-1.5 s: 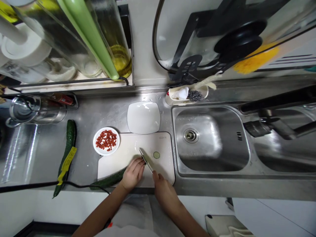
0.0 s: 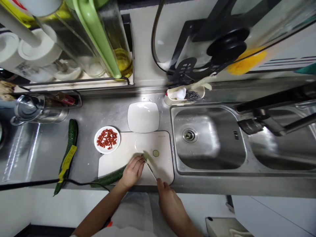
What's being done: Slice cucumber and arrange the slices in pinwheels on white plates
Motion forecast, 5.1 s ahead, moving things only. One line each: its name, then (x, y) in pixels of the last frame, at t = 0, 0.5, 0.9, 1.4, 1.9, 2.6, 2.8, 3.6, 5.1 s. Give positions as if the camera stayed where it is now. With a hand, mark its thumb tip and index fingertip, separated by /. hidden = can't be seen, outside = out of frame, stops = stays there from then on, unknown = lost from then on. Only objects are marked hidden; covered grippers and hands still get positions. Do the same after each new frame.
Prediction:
kitchen knife: (153, 171) (151, 167) (150, 164) (147, 161) (152, 163) (152, 170) (152, 169) (149, 164) (152, 172)
right hand: (167, 192)/(157, 184) (165, 187)/(155, 178) (162, 183)/(154, 175) (158, 177)/(151, 169) (164, 183)/(157, 173) (167, 192)/(156, 181) (166, 190)/(156, 179) (161, 182)/(154, 175) (166, 193)/(157, 181)

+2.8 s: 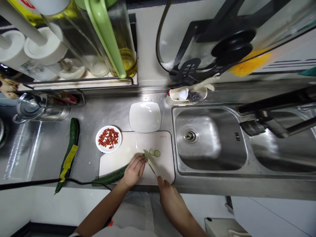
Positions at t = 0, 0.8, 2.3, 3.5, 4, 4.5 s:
kitchen knife: (153, 169) (150, 164) (153, 172) (149, 163) (147, 160) (156, 161)
right hand: (168, 190)/(157, 179) (163, 182)/(155, 175) (168, 193)/(158, 181) (161, 181)/(154, 174) (158, 176)/(152, 167) (167, 177)/(161, 170)

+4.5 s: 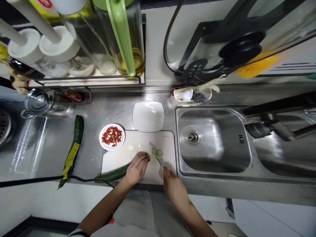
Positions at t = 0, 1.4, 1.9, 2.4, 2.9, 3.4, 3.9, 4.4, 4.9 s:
kitchen knife: (159, 160) (163, 172) (154, 166) (155, 170) (155, 168) (154, 166) (152, 162) (149, 157) (155, 170)
left hand: (147, 163)/(150, 159) (153, 158)/(156, 154) (147, 163)/(150, 159) stops
right hand: (169, 177)/(163, 170) (174, 189)/(169, 185) (164, 185)/(158, 173) (167, 190)/(159, 177) (168, 190)/(159, 177) (166, 186)/(157, 175) (163, 180)/(156, 172) (158, 173)/(153, 167) (167, 188)/(159, 178)

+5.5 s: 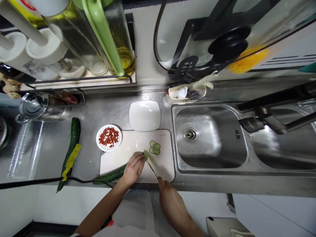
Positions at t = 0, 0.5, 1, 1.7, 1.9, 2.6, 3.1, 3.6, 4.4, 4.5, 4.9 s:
kitchen knife: (153, 170) (152, 167) (150, 163) (146, 158) (150, 158) (152, 169) (151, 167) (149, 162) (146, 157) (147, 156) (152, 162)
right hand: (167, 191)/(158, 180) (165, 185)/(156, 178) (162, 180)/(155, 175) (156, 172)/(151, 165) (158, 172)/(154, 166) (166, 188)/(157, 180) (165, 185)/(157, 178) (160, 179)/(154, 173) (155, 171)/(151, 164) (156, 170)/(153, 164) (161, 178)/(156, 173)

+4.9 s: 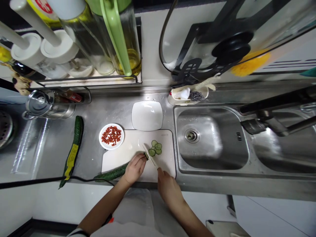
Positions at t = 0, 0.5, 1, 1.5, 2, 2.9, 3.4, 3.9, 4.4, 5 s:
kitchen knife: (154, 161) (153, 168) (154, 169) (152, 165) (150, 161) (150, 158) (151, 160) (155, 160) (157, 161) (163, 160)
cucumber with a cut end: (120, 170) (119, 171) (119, 171) (119, 171) (120, 170) (120, 171) (103, 171) (97, 174) stops
left hand: (145, 162)/(148, 158) (144, 162)/(148, 159) (144, 162)/(148, 159) (144, 162)/(148, 159) (144, 162)/(148, 159) (141, 163)/(142, 151) (120, 162)/(122, 151) (113, 160)/(113, 151) (141, 167)/(145, 161) (162, 167)/(162, 158)
right hand: (162, 177)/(158, 172) (166, 186)/(159, 179) (166, 187)/(158, 179) (164, 182)/(157, 177) (161, 177)/(155, 172) (160, 170)/(155, 166) (162, 172)/(159, 167) (164, 172)/(161, 162) (165, 171)/(162, 162) (169, 172)/(164, 165)

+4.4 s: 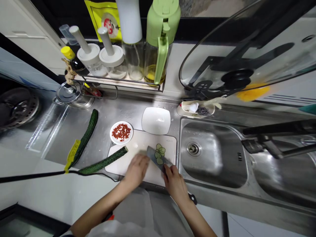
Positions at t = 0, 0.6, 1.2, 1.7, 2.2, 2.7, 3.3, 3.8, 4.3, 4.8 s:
kitchen knife: (160, 163) (166, 162) (164, 169) (161, 174) (160, 174) (158, 168) (156, 166) (156, 167) (158, 171) (159, 171)
cucumber slice: hidden hidden hidden hidden hidden (147, 154) (147, 154) (147, 154) (138, 143) (137, 143)
left hand: (146, 164)/(150, 159) (165, 168)/(166, 161) (161, 160)/(163, 157) (161, 153)/(161, 151) unknown
right hand: (166, 173)/(164, 165) (170, 175)/(166, 167) (169, 181)/(163, 173) (170, 189)/(163, 181) (170, 187)/(163, 178) (167, 183)/(162, 177) (165, 180)/(160, 175) (165, 182)/(160, 174) (170, 188)/(163, 179) (169, 187)/(163, 179)

